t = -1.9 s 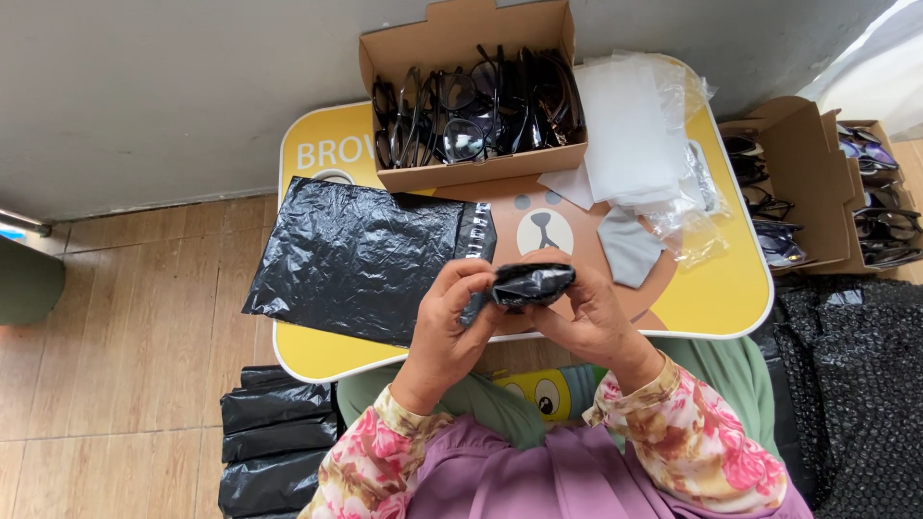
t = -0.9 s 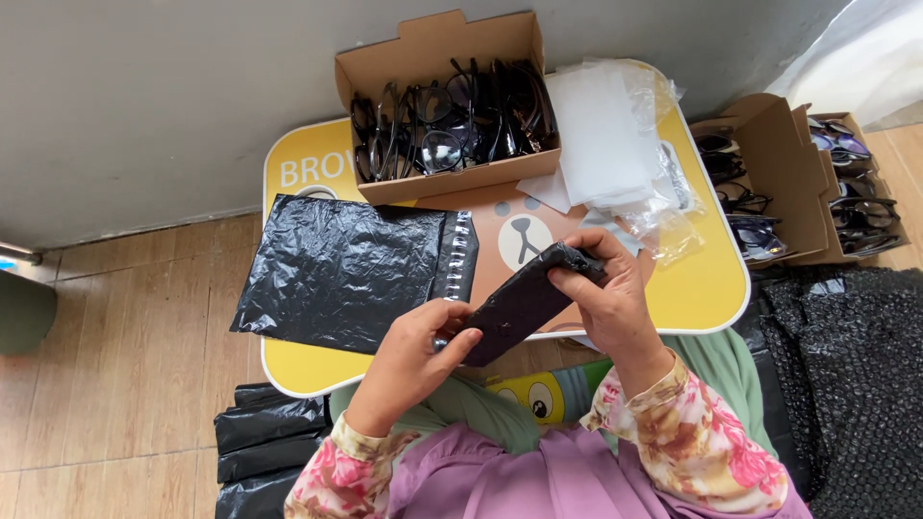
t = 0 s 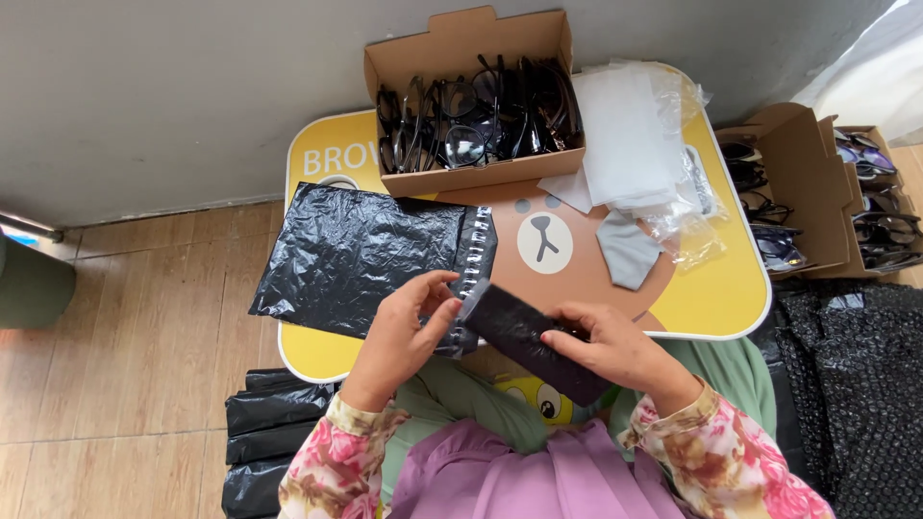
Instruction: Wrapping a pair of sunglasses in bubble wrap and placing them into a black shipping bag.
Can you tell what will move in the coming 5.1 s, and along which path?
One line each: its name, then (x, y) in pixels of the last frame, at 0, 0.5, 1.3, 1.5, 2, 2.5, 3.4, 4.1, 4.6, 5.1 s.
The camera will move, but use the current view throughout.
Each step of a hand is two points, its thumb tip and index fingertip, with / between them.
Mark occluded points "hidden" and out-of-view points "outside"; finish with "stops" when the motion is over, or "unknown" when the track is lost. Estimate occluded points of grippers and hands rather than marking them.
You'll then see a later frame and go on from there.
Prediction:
black bubble-wrapped sunglasses packet: (537, 343) (525, 314) (480, 308) (477, 310) (470, 301) (481, 307) (480, 300) hidden hidden hidden
black plastic shipping bag: (375, 265) (374, 268) (377, 272) (378, 274) (395, 272) (399, 278) (399, 271) (402, 256) stops
left hand: (457, 304)/(458, 279) (437, 294)/(444, 282) (433, 303)/(439, 266) (438, 306)/(446, 269) (447, 312)/(458, 272) (461, 340)/(457, 300) (453, 338)/(456, 310) (448, 330)/(451, 305) (457, 331)/(459, 308) (514, 366)/(522, 323)
right hand: (547, 335)/(531, 326) (535, 311)/(530, 277) (493, 307)/(492, 283) (484, 301)/(482, 278) (478, 290)/(477, 267) (495, 342)/(476, 289) (487, 343)/(477, 294) (487, 341)/(476, 307) (484, 357)/(461, 315) (502, 323)/(479, 298)

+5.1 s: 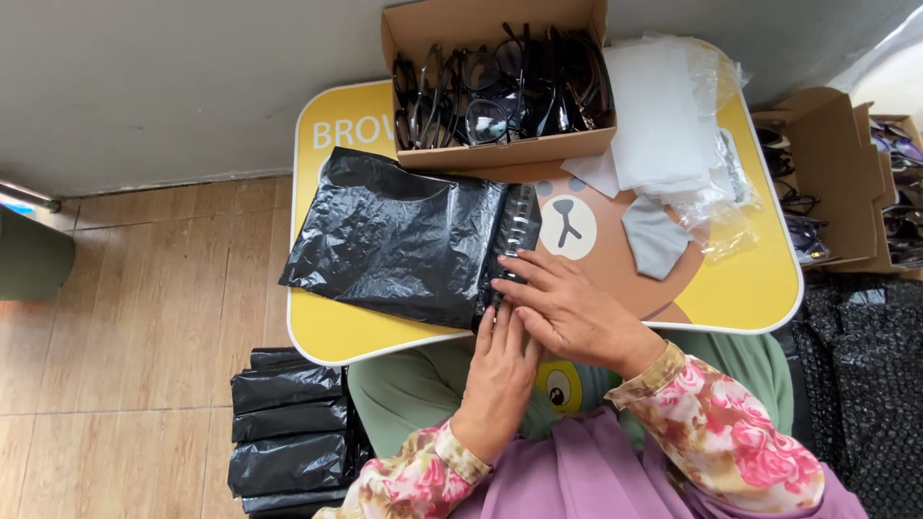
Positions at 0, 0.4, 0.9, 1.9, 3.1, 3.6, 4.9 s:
black plastic shipping bag: (412, 242) (411, 254) (407, 249) (419, 261) (467, 297) (474, 273) (485, 269)
left hand: (526, 355)/(537, 311) (532, 378)/(550, 345) (533, 373)/(548, 349) (511, 406)/(518, 393) (446, 345)/(445, 305) (460, 296)/(457, 265) (454, 289)/(452, 251)
right hand: (519, 311)/(494, 284) (492, 325)/(490, 309) (474, 303)/(497, 303) (492, 293)/(481, 281) (557, 326)/(572, 326) (496, 286)/(494, 247) (499, 280)/(511, 241)

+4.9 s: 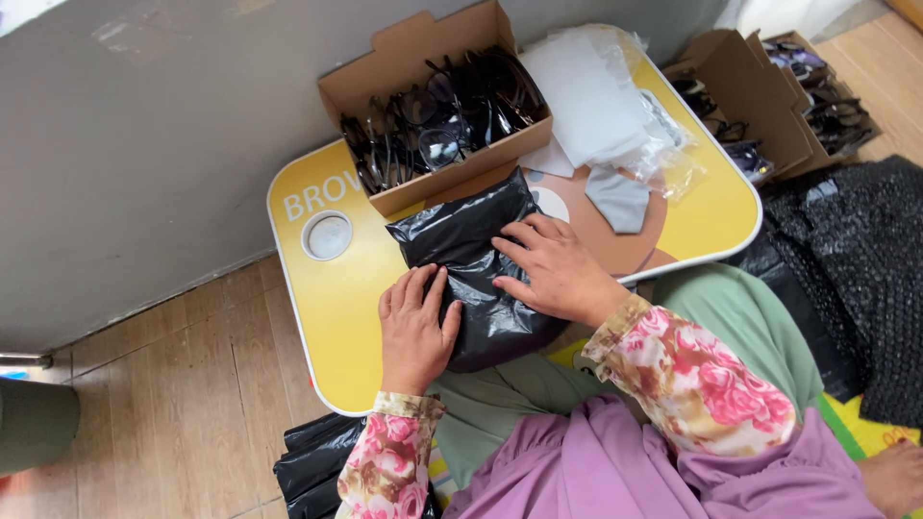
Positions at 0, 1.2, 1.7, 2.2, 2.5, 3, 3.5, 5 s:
black plastic shipping bag: (480, 277) (490, 269) (493, 269) (496, 266) (488, 266) stops
left hand: (459, 304)/(446, 271) (457, 293)/(445, 281) (483, 289)/(465, 263) (489, 285)/(459, 252) (478, 282)/(460, 252) (472, 284)/(460, 248) (481, 281)/(459, 251) (474, 284)/(450, 263)
right hand: (497, 283)/(495, 245) (476, 304)/(469, 261) (509, 272)/(502, 237) (514, 267)/(504, 230) (495, 263)/(485, 233) (484, 271)/(480, 236) (489, 269)/(482, 236) (485, 277)/(482, 242)

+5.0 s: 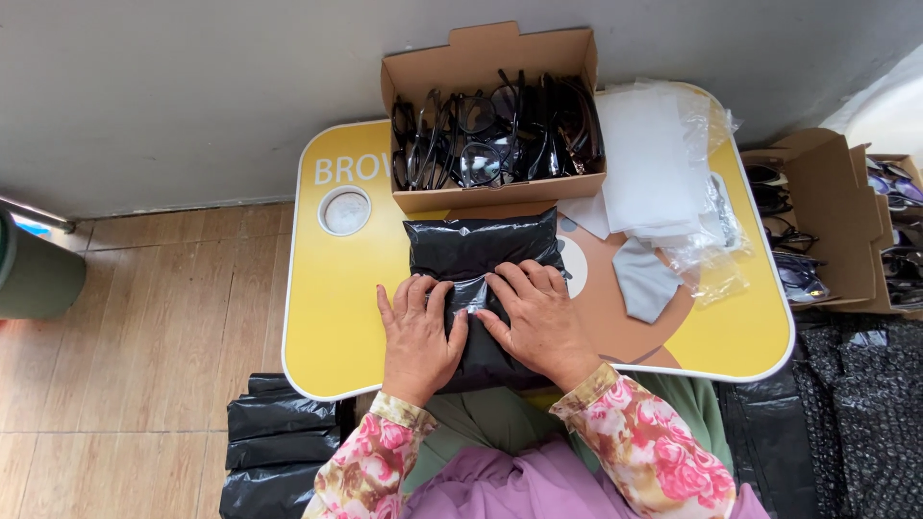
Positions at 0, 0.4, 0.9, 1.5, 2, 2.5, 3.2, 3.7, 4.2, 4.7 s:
black plastic shipping bag: (483, 301) (490, 307) (491, 307) (494, 309) (483, 326) stops
left hand: (465, 316)/(450, 286) (464, 314)/(446, 285) (442, 317)/(446, 288) (441, 313)/(436, 285) (395, 306)/(390, 277) (418, 301)/(396, 271) (418, 300)/(398, 265) (410, 300)/(391, 267) (422, 321)/(373, 262) (415, 314)/(363, 265)
right hand: (477, 314)/(488, 277) (494, 303)/(493, 276) (532, 266)/(556, 204) (539, 267)/(554, 208) (524, 285)/(532, 269) (517, 286)/(530, 281) (526, 268)/(541, 219) (520, 292)/(538, 215) (529, 285)/(550, 217) (525, 289)/(539, 218)

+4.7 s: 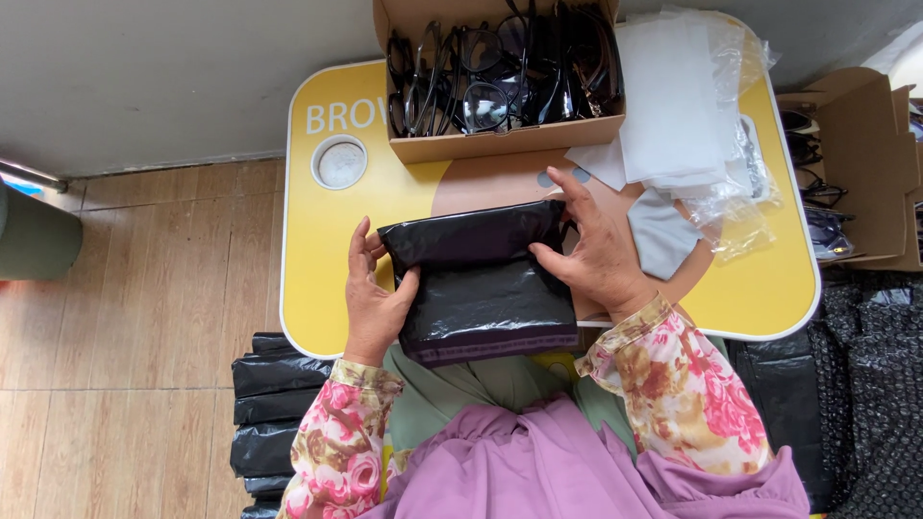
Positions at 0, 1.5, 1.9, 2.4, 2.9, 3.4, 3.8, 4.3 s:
black plastic shipping bag: (483, 281) (485, 265) (485, 264) stops
left hand: (418, 272)/(362, 220) (444, 273)/(438, 252) (444, 274)/(437, 254) (442, 271)/(433, 248) (440, 270)/(423, 233) (442, 266)/(422, 237) (437, 263)/(421, 237) (444, 267)/(429, 250)
right hand: (534, 246)/(551, 167) (527, 234)/(534, 230) (537, 231)/(537, 228) (532, 225)/(530, 217) (531, 224)/(530, 217) (530, 222)/(534, 220) (534, 222)/(542, 220) (541, 226)/(572, 148)

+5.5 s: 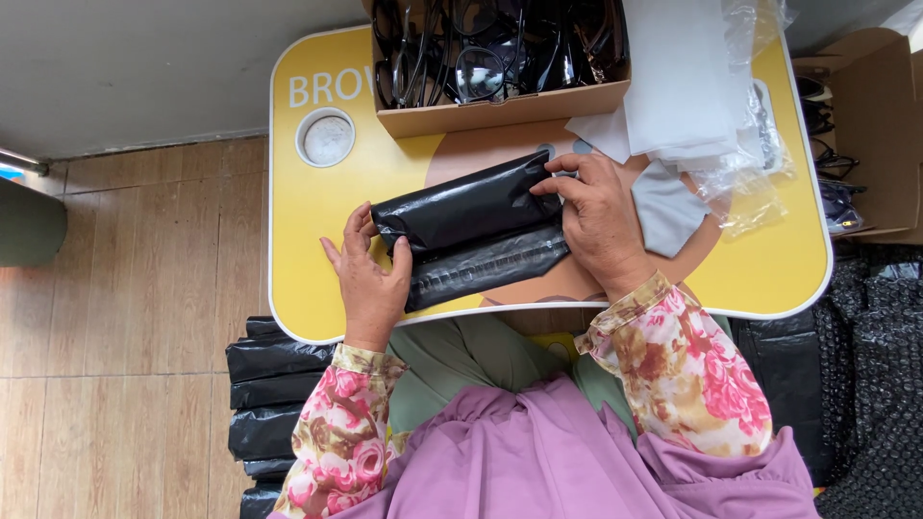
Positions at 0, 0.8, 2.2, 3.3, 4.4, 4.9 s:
black plastic shipping bag: (472, 228) (473, 226) (481, 233) (488, 238) (483, 230) (316, 285)
left hand: (406, 244)/(371, 205) (407, 252)/(344, 200) (434, 271)/(418, 238) (412, 256)/(380, 217) (411, 257)/(402, 222) (237, 303)/(219, 284)
right hand: (573, 190)/(536, 192) (538, 213)/(564, 129) (553, 200)/(542, 179) (552, 196)/(554, 164) (552, 203)/(541, 192) (412, 261)/(394, 252)

